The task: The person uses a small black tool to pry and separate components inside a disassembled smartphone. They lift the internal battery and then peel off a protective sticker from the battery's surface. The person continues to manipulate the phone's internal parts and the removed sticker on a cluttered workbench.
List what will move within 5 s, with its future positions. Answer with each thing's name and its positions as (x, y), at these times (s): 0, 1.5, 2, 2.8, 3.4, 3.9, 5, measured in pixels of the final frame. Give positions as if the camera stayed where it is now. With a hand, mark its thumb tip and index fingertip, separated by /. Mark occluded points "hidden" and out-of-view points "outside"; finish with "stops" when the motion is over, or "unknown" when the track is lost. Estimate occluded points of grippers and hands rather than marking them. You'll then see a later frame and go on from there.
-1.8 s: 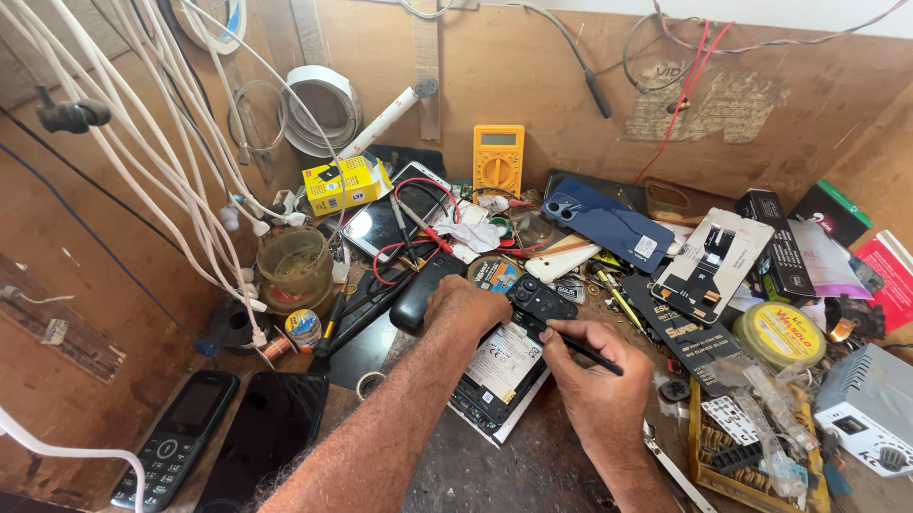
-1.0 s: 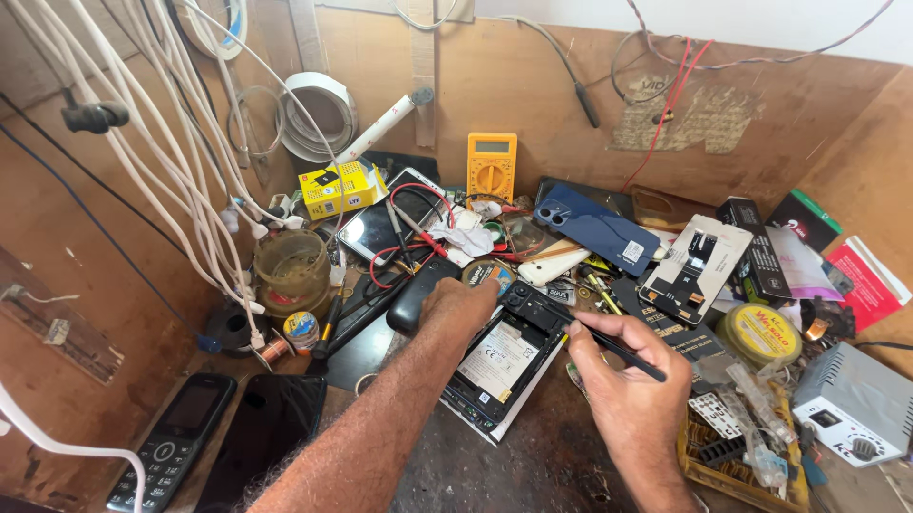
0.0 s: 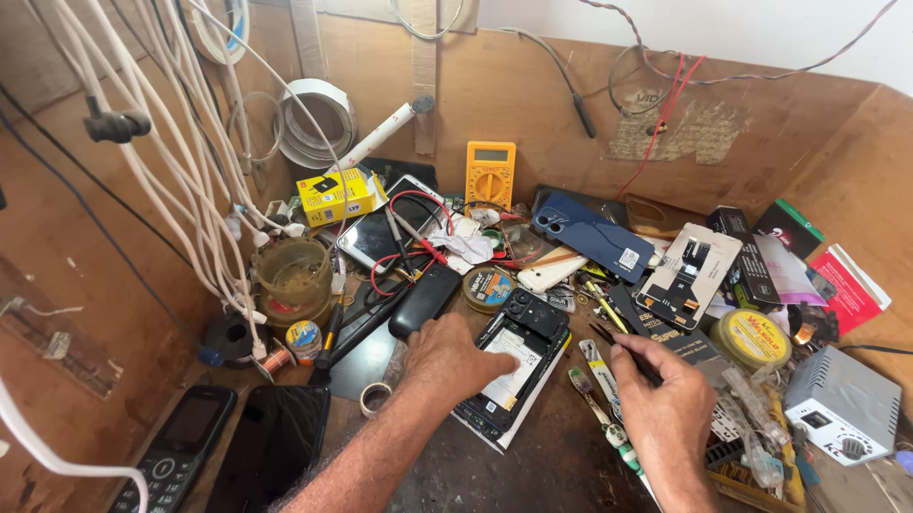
smartphone with exposed battery: (512, 362) (512, 365) (514, 367) (518, 365) (523, 364) (527, 352) (521, 321)
left hand: (513, 369)/(477, 343) (485, 323)/(471, 335) (489, 332)/(475, 339) (515, 355)/(495, 344) (520, 372)/(529, 360) (495, 314)/(543, 332) (449, 306)/(514, 280)
right hand: (620, 354)/(622, 340) (552, 376)/(547, 398) (551, 374)/(548, 403) (559, 370)/(560, 400) (565, 368)/(572, 401) (561, 346)/(574, 363) (513, 355)/(563, 335)

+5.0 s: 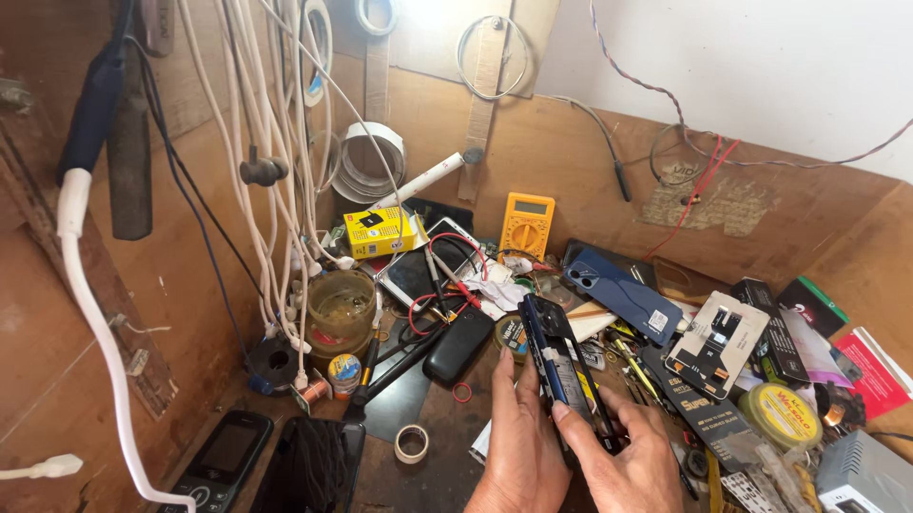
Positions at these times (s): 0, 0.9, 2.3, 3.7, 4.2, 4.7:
smartphone with exposed battery: (566, 376) (565, 380) (550, 387) (563, 405) (543, 394) (555, 381)
left hand: (501, 356)/(563, 336) (504, 360)/(563, 341) (537, 382)/(548, 353) (559, 410)/(561, 368) (493, 370)/(558, 357) (518, 372)/(569, 362)
right hand: (557, 410)/(602, 394) (552, 420)/(606, 399) (568, 466)/(605, 401) (634, 400)/(630, 382) (558, 435)/(562, 390) (573, 406)/(579, 379)

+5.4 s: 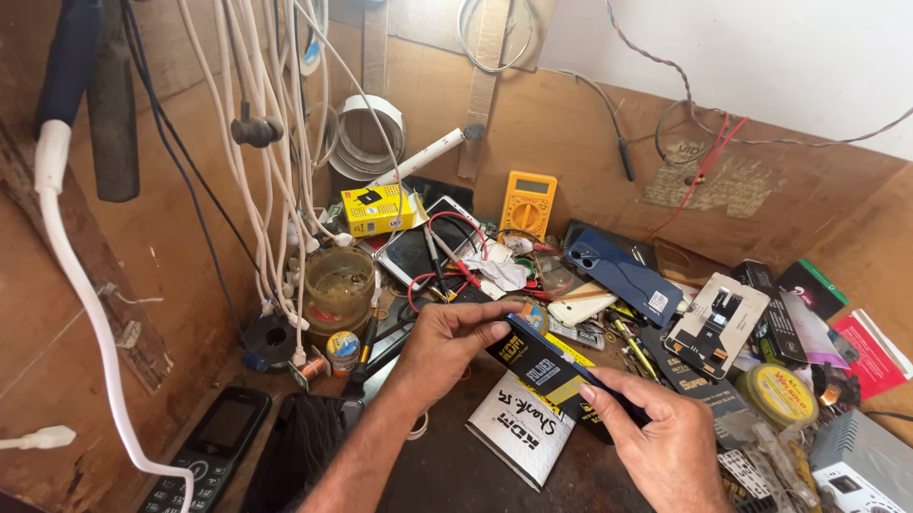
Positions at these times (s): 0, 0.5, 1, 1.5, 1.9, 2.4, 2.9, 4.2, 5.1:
smartphone with exposed battery: (565, 378) (565, 379) (564, 378) (554, 373) (537, 366) (554, 378) (557, 385) (544, 380) (554, 384)
left hand: (508, 329)/(520, 304) (502, 326)/(509, 312) (502, 328)/(509, 314) (503, 328)/(508, 322) (502, 328)/(507, 321) (502, 334)/(508, 325) (499, 341)/(509, 328) stops
right hand: (591, 396)/(597, 374) (587, 391)/(594, 367) (583, 384)/(592, 366) (547, 375)/(556, 344) (536, 360)/(540, 339) (572, 380)/(576, 352) (560, 363)/(557, 362) (556, 373)/(564, 369) (569, 395)/(579, 389)

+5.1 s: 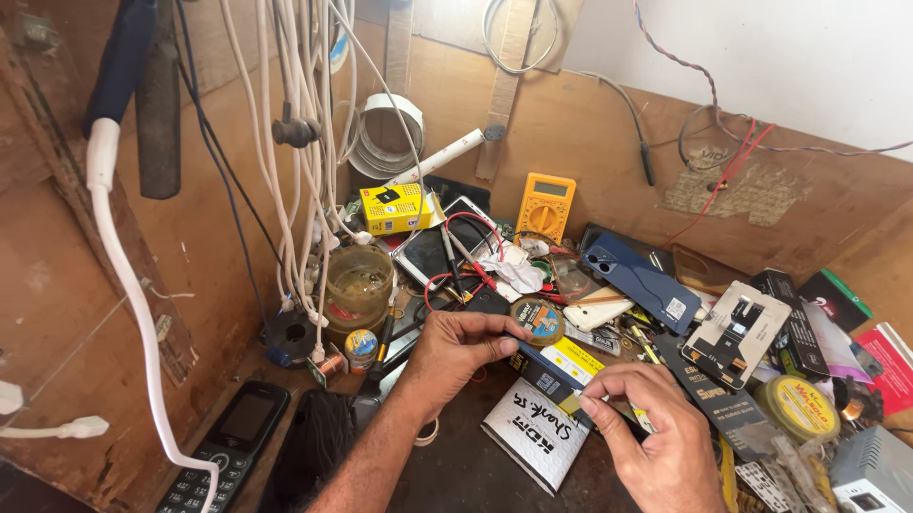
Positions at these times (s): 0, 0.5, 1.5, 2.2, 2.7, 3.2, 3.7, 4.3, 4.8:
smartphone with exposed battery: (573, 390) (571, 394) (574, 392) (576, 393) (578, 384) (578, 386) (576, 390) (583, 379) (600, 372)
left hand: (515, 346)/(522, 335) (515, 352)/(524, 334) (519, 335)/(527, 321) (523, 335)/(530, 319) (534, 318)/(539, 307) (524, 318)/(533, 309) (521, 323)/(531, 314) (533, 302)/(538, 308) (526, 280)/(537, 291)
right hand: (589, 403)/(600, 396) (580, 380)/(591, 375) (575, 362)/(585, 361) (607, 352)/(600, 347) (652, 357)/(619, 361) (640, 371)/(619, 360) (614, 388)/(613, 360) (629, 365)/(622, 340) (659, 364)/(650, 340)

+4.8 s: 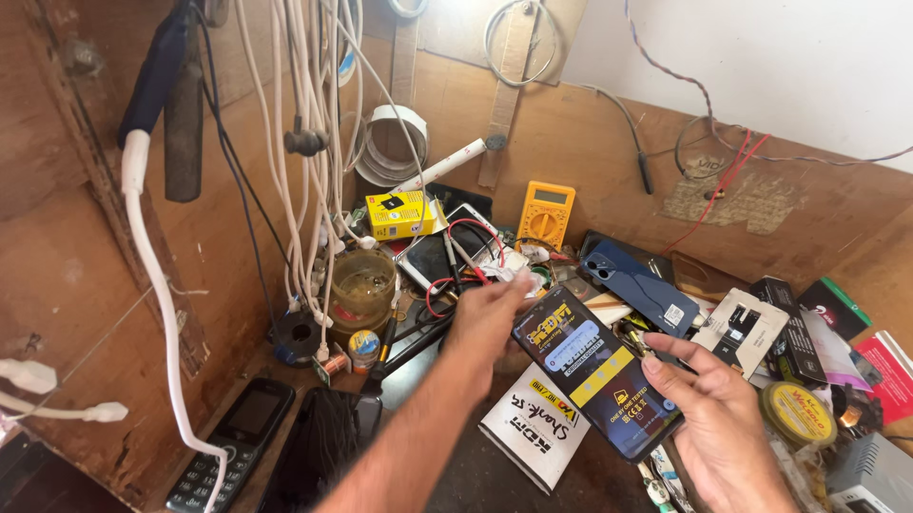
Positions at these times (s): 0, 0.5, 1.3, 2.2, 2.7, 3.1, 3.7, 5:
smartphone with exposed battery: (596, 372) (555, 365) (504, 414) (510, 424) (527, 432) (537, 420) (536, 421) (580, 400)
white and yellow packet with handwriting: (545, 415) (545, 415) (560, 405) (557, 412) (564, 405) (582, 418) stops
left hand: (525, 282)/(536, 293) (476, 313)/(528, 313) (424, 326)/(496, 331) (433, 350)/(500, 350) (457, 362)/(522, 354) (451, 349)/(530, 338) (529, 362)/(535, 336) (523, 353)/(529, 343)
right hand: (654, 365)/(646, 342) (577, 394)/(611, 350) (575, 396)/(580, 416) (581, 402)/(592, 406) (583, 402)/(603, 377) (615, 427)/(596, 431) (598, 439)/(599, 442) (616, 396)/(616, 390)

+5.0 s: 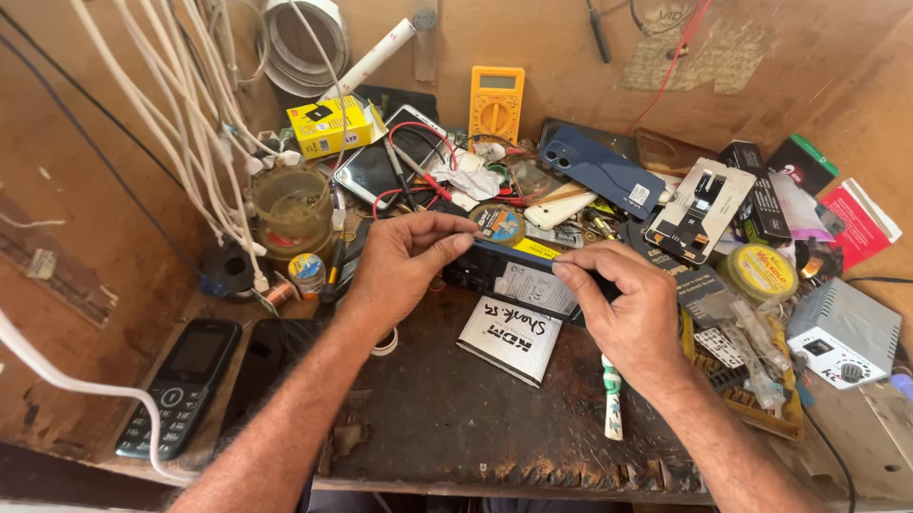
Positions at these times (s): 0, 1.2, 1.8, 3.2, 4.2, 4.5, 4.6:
smartphone with exposed battery: (528, 281) (503, 281) (486, 274) (555, 233) (556, 240) (552, 233) (551, 230)
left hand: (463, 242)/(471, 232) (450, 276)/(453, 271) (449, 275)/(454, 247) (535, 209)/(535, 173) (538, 208)/(534, 197) (530, 224)/(521, 169) (534, 228)/(522, 177)
right hand: (563, 270)/(563, 265) (518, 287)/(527, 273) (495, 280)/(504, 267) (606, 198)/(602, 173) (603, 202)/(601, 191) (594, 177)/(584, 171) (591, 168)/(580, 164)

